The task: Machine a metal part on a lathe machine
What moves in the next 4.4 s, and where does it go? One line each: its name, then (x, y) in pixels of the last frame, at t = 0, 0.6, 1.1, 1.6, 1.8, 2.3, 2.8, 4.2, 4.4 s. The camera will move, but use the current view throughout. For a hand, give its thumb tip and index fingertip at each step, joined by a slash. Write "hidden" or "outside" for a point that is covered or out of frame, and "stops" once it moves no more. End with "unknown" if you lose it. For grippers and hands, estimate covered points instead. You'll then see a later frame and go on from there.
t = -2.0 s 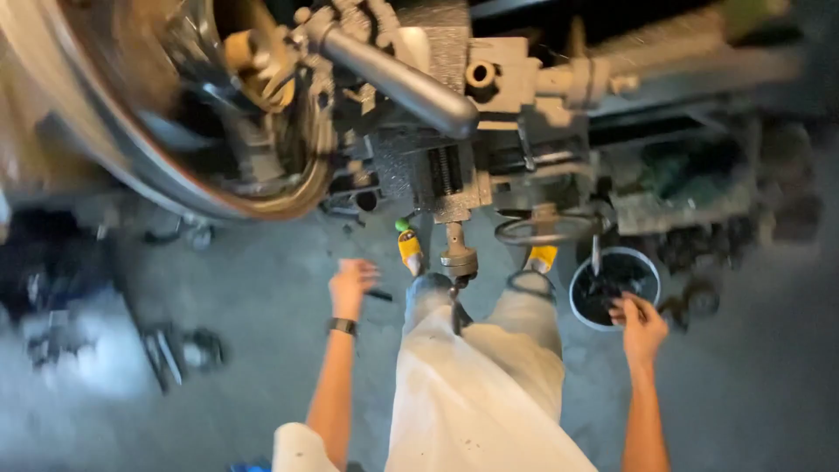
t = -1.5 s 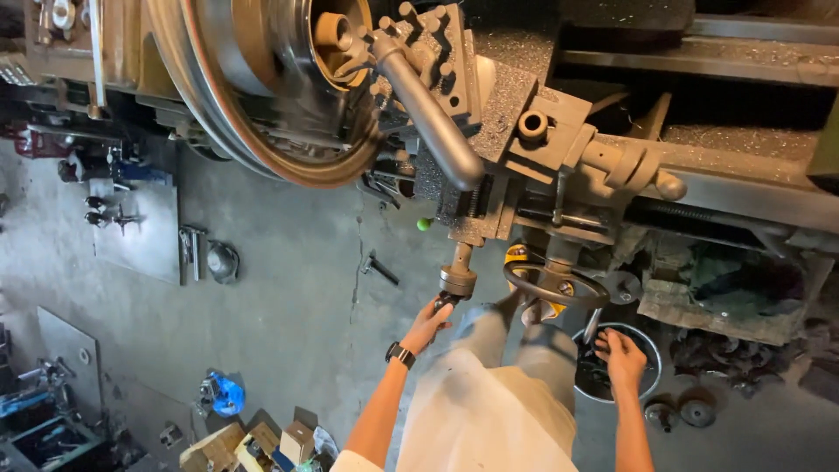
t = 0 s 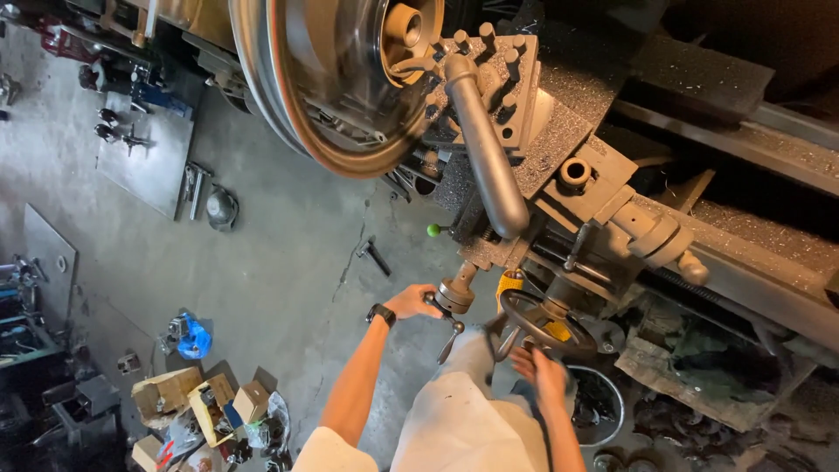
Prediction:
metal T-handle socket wrench: (575, 254) (575, 254) (575, 254) (575, 254) (575, 254) (575, 254) (575, 254) (719, 180) (676, 123)
left hand: (442, 313)/(438, 303) (451, 318)/(429, 309) (452, 317)/(438, 309) (454, 316)/(442, 308) (454, 314)/(442, 309) (451, 314)/(441, 308) (451, 312)/(441, 304) (461, 321)/(464, 317) (458, 318)/(453, 316)
right hand: (534, 352)/(520, 350) (583, 342)/(588, 337) (559, 328)/(589, 349) (565, 332)/(588, 345) (564, 332)/(586, 345) (579, 329)/(583, 332) (628, 326)/(635, 324) (727, 207)/(725, 188) (689, 149)/(681, 131)

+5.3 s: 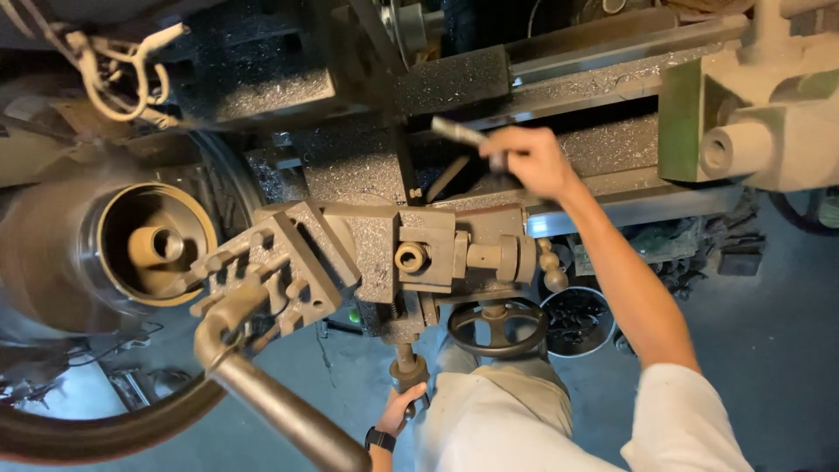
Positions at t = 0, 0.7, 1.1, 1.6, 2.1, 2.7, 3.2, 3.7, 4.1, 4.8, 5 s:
large black carriage handwheel: (497, 326) (497, 326) (497, 326) (497, 326) (497, 326) (497, 326) (497, 326) (507, 294) (503, 305) (500, 310) (500, 318)
cross-slide crank handle with round dial: (410, 385) (408, 388) (409, 389) (408, 388) (413, 383) (417, 355) (420, 355) (415, 369) (416, 367) (414, 367) (417, 360)
metal T-handle socket wrench: (475, 140) (464, 192) (471, 184) (457, 191) (554, 180) (493, 271) (478, 272) stops
left hand: (425, 384)/(423, 367) (426, 388)/(420, 391) (427, 387)/(423, 387) (427, 386)/(422, 389) (431, 384)/(424, 391) (422, 378)/(428, 373) (417, 387)/(417, 384) (449, 369)/(388, 381) (446, 380)/(415, 381) (434, 380)/(393, 368) (418, 383)/(400, 359)
right hand: (506, 154)/(483, 151) (485, 198)/(469, 205) (502, 186)/(482, 193) (482, 194)/(465, 191) (569, 195)/(563, 184) (488, 295)/(483, 288) (528, 312)/(522, 310) (548, 305)/(543, 299) (546, 309)/(530, 321) (547, 334)/(534, 343) (510, 359)/(508, 373)

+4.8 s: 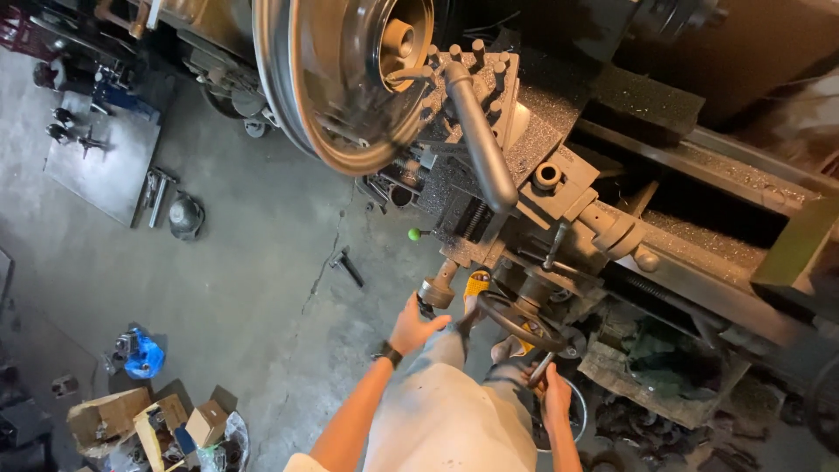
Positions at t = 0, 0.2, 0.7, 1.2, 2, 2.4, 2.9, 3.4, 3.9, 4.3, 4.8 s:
left hand: (449, 316)/(414, 292) (428, 314)/(417, 296) (442, 329)/(432, 333) (404, 279)/(428, 298) (444, 319)/(440, 312) (446, 315)/(439, 314) (449, 307)/(428, 297) (522, 326)/(481, 311) (507, 310)/(485, 302) (500, 304)/(481, 299) (525, 314)/(481, 298)
right hand: (551, 363)/(532, 365) (510, 357)/(498, 368) (486, 338)/(487, 341) (557, 370)/(553, 373) (548, 331)/(560, 335) (545, 337)/(550, 338) (547, 346)/(554, 339) (533, 340)/(544, 343) (514, 330)/(535, 332) (537, 348)/(548, 342) (512, 331)/(530, 334)

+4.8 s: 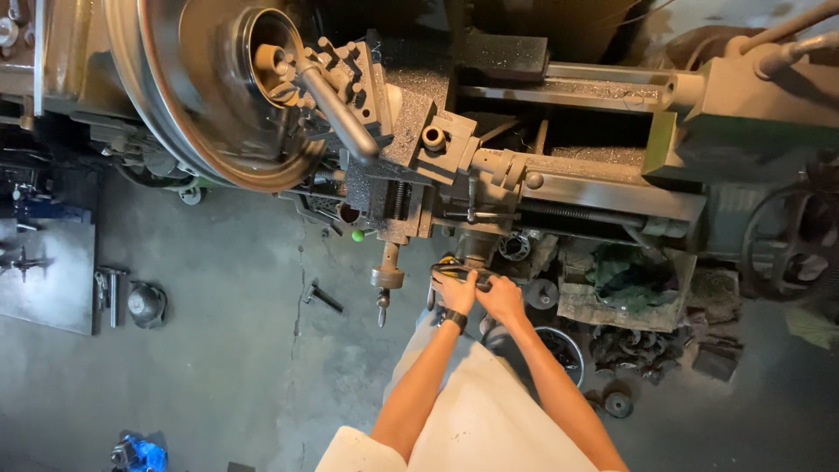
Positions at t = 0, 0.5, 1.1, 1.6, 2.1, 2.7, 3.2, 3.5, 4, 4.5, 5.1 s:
left hand: (475, 271)/(435, 272) (453, 269)/(435, 268) (475, 272)/(464, 283) (454, 264)/(443, 272) (471, 273)/(461, 283) (448, 261)/(443, 273) (475, 270)/(465, 277) (456, 267)/(445, 271) (476, 269)/(463, 282) (458, 269)/(450, 274) (469, 273)/(433, 273)
right hand: (467, 289)/(486, 288) (495, 291)/(506, 282) (466, 285)/(498, 285) (486, 290)/(498, 287) (465, 285)/(487, 283) (481, 287)/(494, 289) (463, 286)/(485, 282) (485, 289)/(492, 282) (466, 282)/(480, 279) (484, 285)/(495, 275) (464, 285)/(485, 287)

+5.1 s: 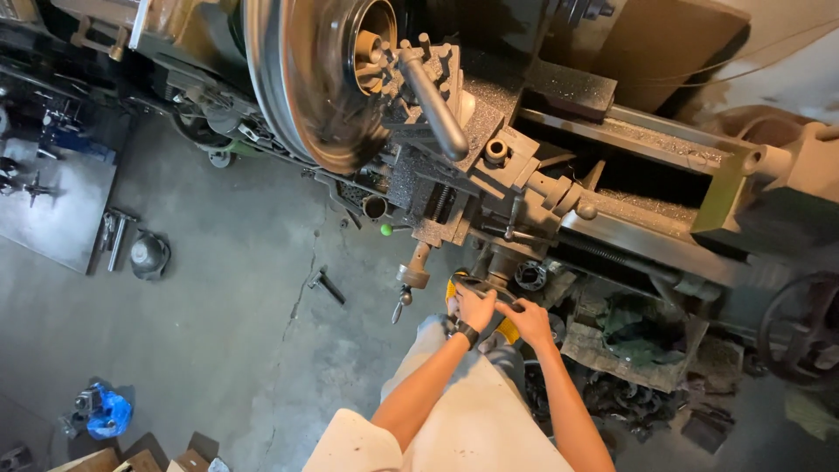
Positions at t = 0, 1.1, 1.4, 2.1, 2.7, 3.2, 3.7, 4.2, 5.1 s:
left hand: (494, 292)/(456, 285) (489, 288)/(452, 281) (477, 284)/(463, 282) (459, 274)/(444, 277) (418, 284)/(406, 268) (433, 284)/(424, 284) (422, 285)/(410, 276) (426, 275)/(391, 257) (494, 313)/(483, 298)
right hand: (490, 303)/(506, 309) (492, 296)/(506, 309) (490, 303)/(504, 300) (492, 304)/(519, 305) (480, 296)/(516, 307) (470, 293)/(503, 311) (506, 287)/(527, 304) (508, 303)/(512, 296) (523, 298)/(522, 303)

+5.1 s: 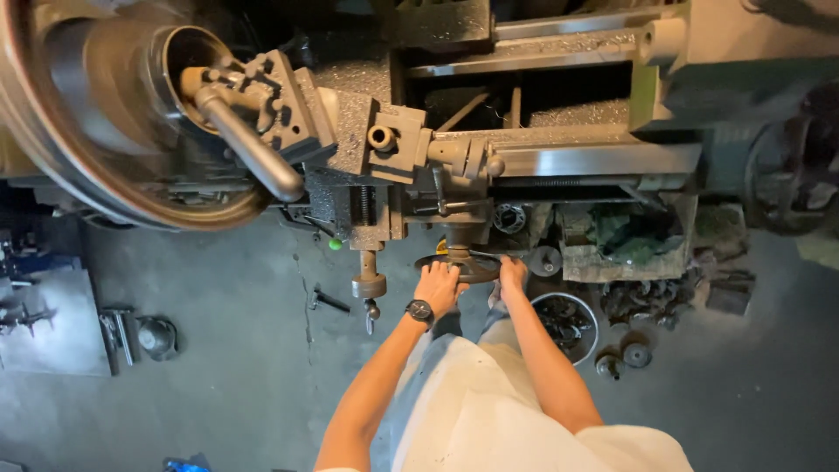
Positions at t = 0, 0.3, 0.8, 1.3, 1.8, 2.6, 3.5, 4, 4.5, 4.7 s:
left hand: (468, 287)/(452, 276) (477, 285)/(465, 277) (455, 282)/(438, 274) (480, 280)/(459, 272) (462, 283)/(444, 265) (492, 276)/(472, 262) (486, 278)/(471, 269) (456, 282)/(435, 269) (477, 279)/(458, 271) (483, 277)/(465, 267)
right hand: (497, 256)/(499, 259) (482, 257)/(490, 254) (488, 253)/(493, 255) (480, 252)/(499, 256) (487, 256)/(494, 252) (486, 261)/(498, 263) (482, 251)/(500, 252) (494, 254)/(502, 250) (502, 248)/(509, 255) (490, 247)/(502, 250)

